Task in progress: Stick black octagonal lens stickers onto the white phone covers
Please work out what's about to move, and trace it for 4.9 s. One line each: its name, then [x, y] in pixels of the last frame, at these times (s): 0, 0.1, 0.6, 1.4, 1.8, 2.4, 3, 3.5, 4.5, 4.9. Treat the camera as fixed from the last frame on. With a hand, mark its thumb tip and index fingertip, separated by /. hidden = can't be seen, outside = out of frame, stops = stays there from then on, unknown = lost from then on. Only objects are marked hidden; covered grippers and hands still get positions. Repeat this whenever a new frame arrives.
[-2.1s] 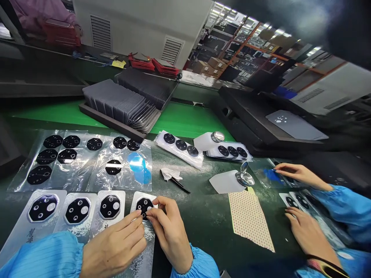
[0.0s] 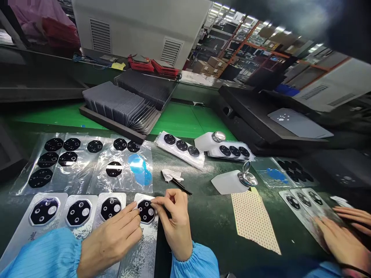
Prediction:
small black adhesive piece: [150, 202] [150, 202] [139, 208] [138, 209] [158, 193] [165, 195] [165, 197] [171, 199] [169, 193] [167, 192]
left hand: [134, 230]/[138, 232] [134, 229]/[139, 231] [135, 230]/[140, 230] [135, 228]/[139, 230] [135, 229]/[140, 231] [104, 264]/[110, 264] [100, 241]/[104, 246] [99, 243]/[103, 248] [100, 239]/[104, 243] [100, 238]/[106, 241]
right hand: [159, 200]/[153, 203] [158, 201]/[152, 203] [149, 205]/[142, 208] [150, 204]/[142, 209] [161, 197]/[156, 198] [168, 197]/[164, 194] [169, 194]/[168, 192] [174, 194]/[171, 200] [170, 194]/[172, 188] [168, 196]/[169, 190]

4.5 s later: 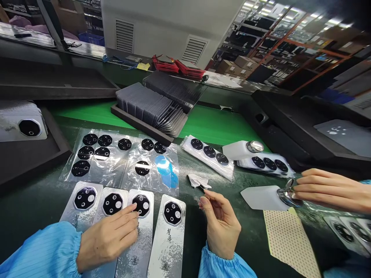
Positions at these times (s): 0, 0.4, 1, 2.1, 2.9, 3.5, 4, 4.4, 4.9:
small black adhesive piece: [201, 197] [198, 196] [146, 205] [138, 211] [146, 206] [165, 193] [158, 197] [149, 200] [134, 204]
left hand: [134, 230]/[137, 234] [134, 229]/[138, 233] [134, 232]/[136, 234] [135, 233]/[137, 234] [135, 233]/[137, 234] [130, 226]/[135, 229] [131, 223]/[134, 226] stops
right hand: [202, 199]/[203, 192] [200, 200]/[200, 195] [154, 205]/[149, 205] [149, 213]/[140, 210] [155, 204]/[148, 205] [169, 196]/[166, 194] [162, 199]/[159, 199] [152, 202]/[150, 201] [143, 203]/[136, 205]

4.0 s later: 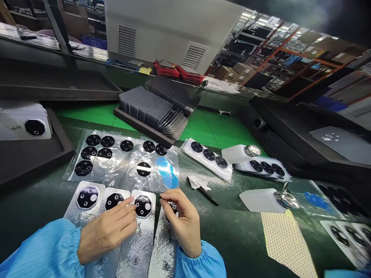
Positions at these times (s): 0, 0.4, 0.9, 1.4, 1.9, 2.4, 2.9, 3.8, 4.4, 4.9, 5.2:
small black adhesive piece: [160, 197] [151, 200] [136, 204] [135, 204] [135, 203] [156, 201] [145, 207] [124, 219] [108, 211] stops
left hand: [133, 222]/[136, 225] [133, 221]/[137, 224] [133, 223]/[135, 223] [133, 223]/[135, 225] [133, 223]/[135, 225] [133, 225]/[134, 229] [99, 238]/[104, 239] [102, 233]/[106, 234] stops
right hand: [164, 199]/[161, 199] [154, 202]/[153, 201] [145, 203]/[138, 205] [147, 201]/[139, 205] [148, 201]/[138, 204] [162, 201]/[159, 204] unknown

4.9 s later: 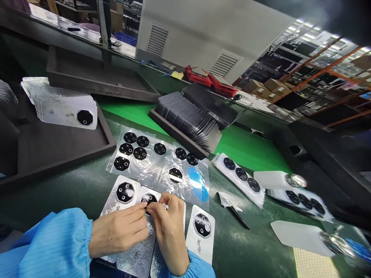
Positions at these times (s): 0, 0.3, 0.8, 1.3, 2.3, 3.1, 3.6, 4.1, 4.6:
small black adhesive piece: [147, 208] [146, 207] [168, 201] [160, 202] [145, 207] [146, 207] [146, 206] [147, 207] [152, 204]
right hand: [156, 206]/[150, 208] [156, 208]/[149, 209] [171, 201]/[166, 202] [164, 202]/[160, 201] [154, 205]/[147, 208] [154, 204]/[147, 209] [154, 204]/[147, 209] [153, 204]/[148, 208] [158, 203]/[153, 206]

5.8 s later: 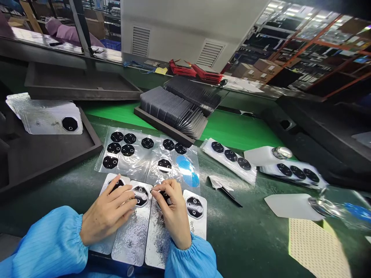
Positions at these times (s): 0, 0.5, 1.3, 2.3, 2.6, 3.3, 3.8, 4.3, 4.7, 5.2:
left hand: [131, 207]/[139, 203] [134, 210]/[142, 201] [134, 209]/[140, 204] [135, 201]/[142, 201] [134, 200]/[140, 203] [135, 198]/[139, 203] [137, 199]/[138, 204] [138, 198]/[139, 204] stops
right hand: [155, 189]/[153, 193] [155, 189]/[152, 193] [154, 190]/[151, 195] [153, 190]/[150, 194] [153, 190]/[151, 194] [153, 191]/[151, 194] [153, 189]/[151, 194] [154, 189]/[152, 194] [147, 205]/[147, 211] [149, 223]/[145, 228]

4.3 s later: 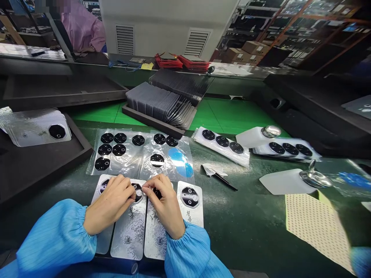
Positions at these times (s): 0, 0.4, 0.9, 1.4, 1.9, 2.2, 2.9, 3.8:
small black adhesive piece: [142, 188] hidden hidden hidden hidden hidden hidden [138, 217]
left hand: [132, 196]/[133, 202] [130, 196]/[132, 204] [131, 194]/[132, 202] [131, 195]/[133, 202] [126, 200]/[132, 202] [122, 204]/[133, 198] [124, 211]/[133, 206] [125, 217]/[130, 216]
right hand: [146, 186]/[144, 191] [140, 202]/[140, 208] [144, 220]/[140, 225] [145, 219]/[141, 225] [145, 220]/[140, 224] [145, 220]/[141, 224] [144, 220]/[141, 224] [146, 214]/[141, 219]

